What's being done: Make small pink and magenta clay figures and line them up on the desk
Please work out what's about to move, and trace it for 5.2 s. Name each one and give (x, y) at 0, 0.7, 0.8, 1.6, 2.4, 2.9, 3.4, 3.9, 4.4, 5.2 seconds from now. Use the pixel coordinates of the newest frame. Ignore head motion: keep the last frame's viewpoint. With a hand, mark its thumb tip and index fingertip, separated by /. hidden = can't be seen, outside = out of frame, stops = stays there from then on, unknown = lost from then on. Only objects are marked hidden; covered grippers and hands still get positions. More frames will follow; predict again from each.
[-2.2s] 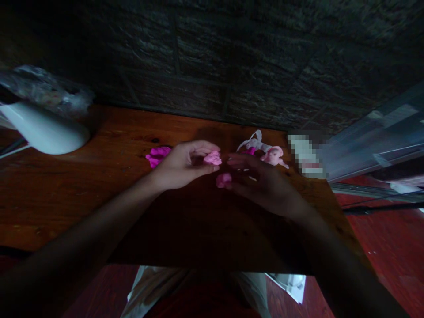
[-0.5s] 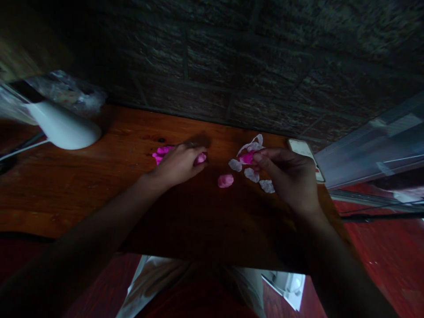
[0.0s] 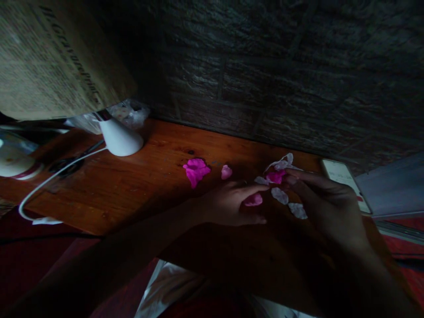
tiny pinch of pink clay: hidden (269, 187) (270, 186) (271, 185) (281, 179) (278, 180) (277, 180) (276, 181) (275, 181) (267, 185)
left hand: (267, 223)/(273, 191) (269, 194)/(278, 185) (268, 192)/(277, 185) (270, 190)/(270, 192) (261, 173)/(259, 158) (266, 174)/(254, 166) (235, 139)/(232, 147) (233, 173)/(234, 176) (237, 178)/(236, 175) (263, 188)/(275, 187)
right hand: (287, 177)/(284, 172) (267, 185)/(268, 179) (268, 183)/(264, 179) (274, 190)/(277, 182) (292, 187)/(286, 179) (287, 186)/(285, 179) (284, 184)/(278, 186) (270, 185)/(269, 178) (273, 188)/(270, 177) (268, 188)/(262, 182)

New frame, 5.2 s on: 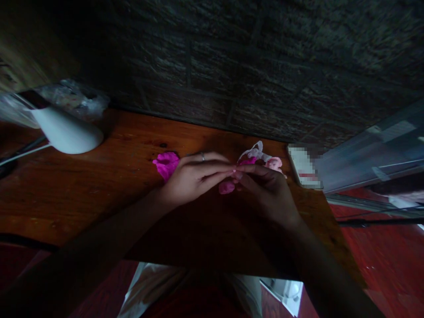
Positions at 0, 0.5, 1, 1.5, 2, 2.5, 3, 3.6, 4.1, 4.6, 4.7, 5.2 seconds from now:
tiny pinch of pink clay: (235, 170) (235, 172) (236, 174) (232, 167) (229, 160) (238, 174) hidden hidden hidden hidden hidden hidden
left hand: (231, 174)/(241, 172) (228, 176)/(239, 174) (229, 177)/(238, 172) (230, 176)/(234, 178) (234, 165)/(231, 167) (237, 176)/(235, 178) (236, 178)/(236, 182) (238, 182)/(236, 186) (223, 154)/(211, 157) (224, 149)/(217, 156) (222, 150)/(219, 152) (226, 149)/(215, 161)
right hand: (235, 173)/(231, 169) (236, 174)/(234, 174) (236, 174)/(233, 178) (235, 177)/(233, 180) (262, 170)/(262, 172) (236, 180)/(232, 175) (239, 183)/(231, 177) (237, 182)/(232, 180) (259, 160)/(257, 154) (254, 164)/(254, 155) (252, 165)/(252, 155) (246, 168)/(246, 160)

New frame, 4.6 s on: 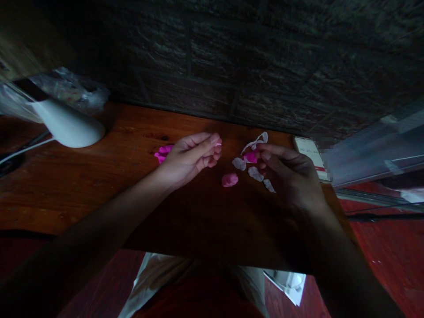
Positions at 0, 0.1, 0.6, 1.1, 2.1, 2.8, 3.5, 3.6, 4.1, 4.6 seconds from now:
left hand: (225, 139)/(219, 147) (224, 140)/(221, 144) (228, 140)/(217, 153) (231, 148)/(228, 140) (231, 147)/(222, 154) (222, 148)/(221, 142) (226, 151)/(220, 157) (222, 145)/(217, 151) (206, 152)/(209, 157) (206, 158)/(209, 158)
right hand: (258, 156)/(258, 147) (256, 157)/(256, 147) (249, 160)/(249, 152) (248, 164)/(252, 158) (260, 157)/(260, 147) (265, 155)/(263, 147) (263, 160)/(262, 149) (262, 160)/(261, 149) (259, 160)/(261, 149) (263, 158)/(264, 148)

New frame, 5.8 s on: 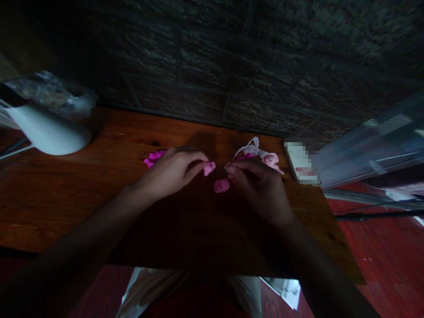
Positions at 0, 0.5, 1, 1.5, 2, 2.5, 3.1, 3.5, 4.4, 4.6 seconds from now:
pink clay figure: (221, 185) (221, 185) (222, 187) (227, 183) stops
left hand: (205, 163)/(209, 168) (199, 165)/(201, 170) (221, 181)/(227, 167) (226, 186)/(231, 169) (232, 187)/(236, 168) (232, 192)/(238, 170) stops
right hand: (229, 170)/(224, 169) (226, 172)/(224, 169) (236, 166)/(234, 161) (250, 166)/(247, 164) (246, 167)/(241, 174) (244, 171)/(240, 162) (255, 169)/(251, 163) (241, 171)/(238, 170) (237, 175)/(231, 171) (240, 175)/(234, 170)

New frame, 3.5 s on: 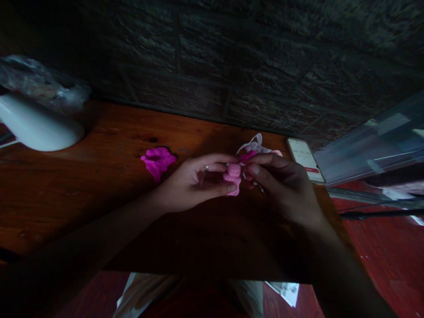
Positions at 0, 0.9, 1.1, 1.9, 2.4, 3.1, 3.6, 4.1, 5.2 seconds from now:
left hand: (237, 193)/(240, 166) (239, 192)/(243, 167) (238, 192)/(243, 164) (236, 191)/(244, 165) (237, 193)/(247, 167) (236, 192)/(246, 166) (233, 186)/(235, 156) (233, 186)/(229, 157) (212, 172)/(215, 161)
right hand: (246, 168)/(243, 166) (241, 173)/(235, 168) (244, 172)/(238, 167) (243, 177)/(235, 172) (240, 170)/(241, 167) (248, 163)/(242, 168) (243, 167)/(242, 160) (231, 184)/(228, 165) (231, 184)/(231, 166)

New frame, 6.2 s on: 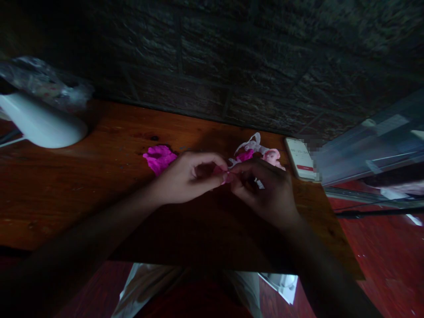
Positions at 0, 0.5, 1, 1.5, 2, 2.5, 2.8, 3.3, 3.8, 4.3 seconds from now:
pink clay lump: (221, 173) (211, 170) (199, 156) (198, 148) stops
pink clay figure: (226, 175) (225, 176) (225, 176) (227, 177) (229, 168) (229, 167) (228, 165) (229, 165) (225, 181) (225, 177)
left hand: (230, 179)/(229, 177) (221, 165)/(221, 167) (203, 156)/(207, 157) (229, 181)/(237, 161) (231, 179)/(229, 159) (233, 184)/(233, 161) (233, 184)/(233, 161) (234, 184)/(233, 161) (230, 193)/(236, 182) (231, 188)/(234, 179)
right hand: (232, 177)/(228, 179) (234, 179)/(236, 178) (265, 157)/(257, 156) (264, 161)/(262, 151) (260, 158)/(255, 152) (264, 164)/(255, 150) (265, 164)/(261, 161) (260, 162)/(255, 158) (260, 159)/(255, 167) (259, 158)/(250, 168)

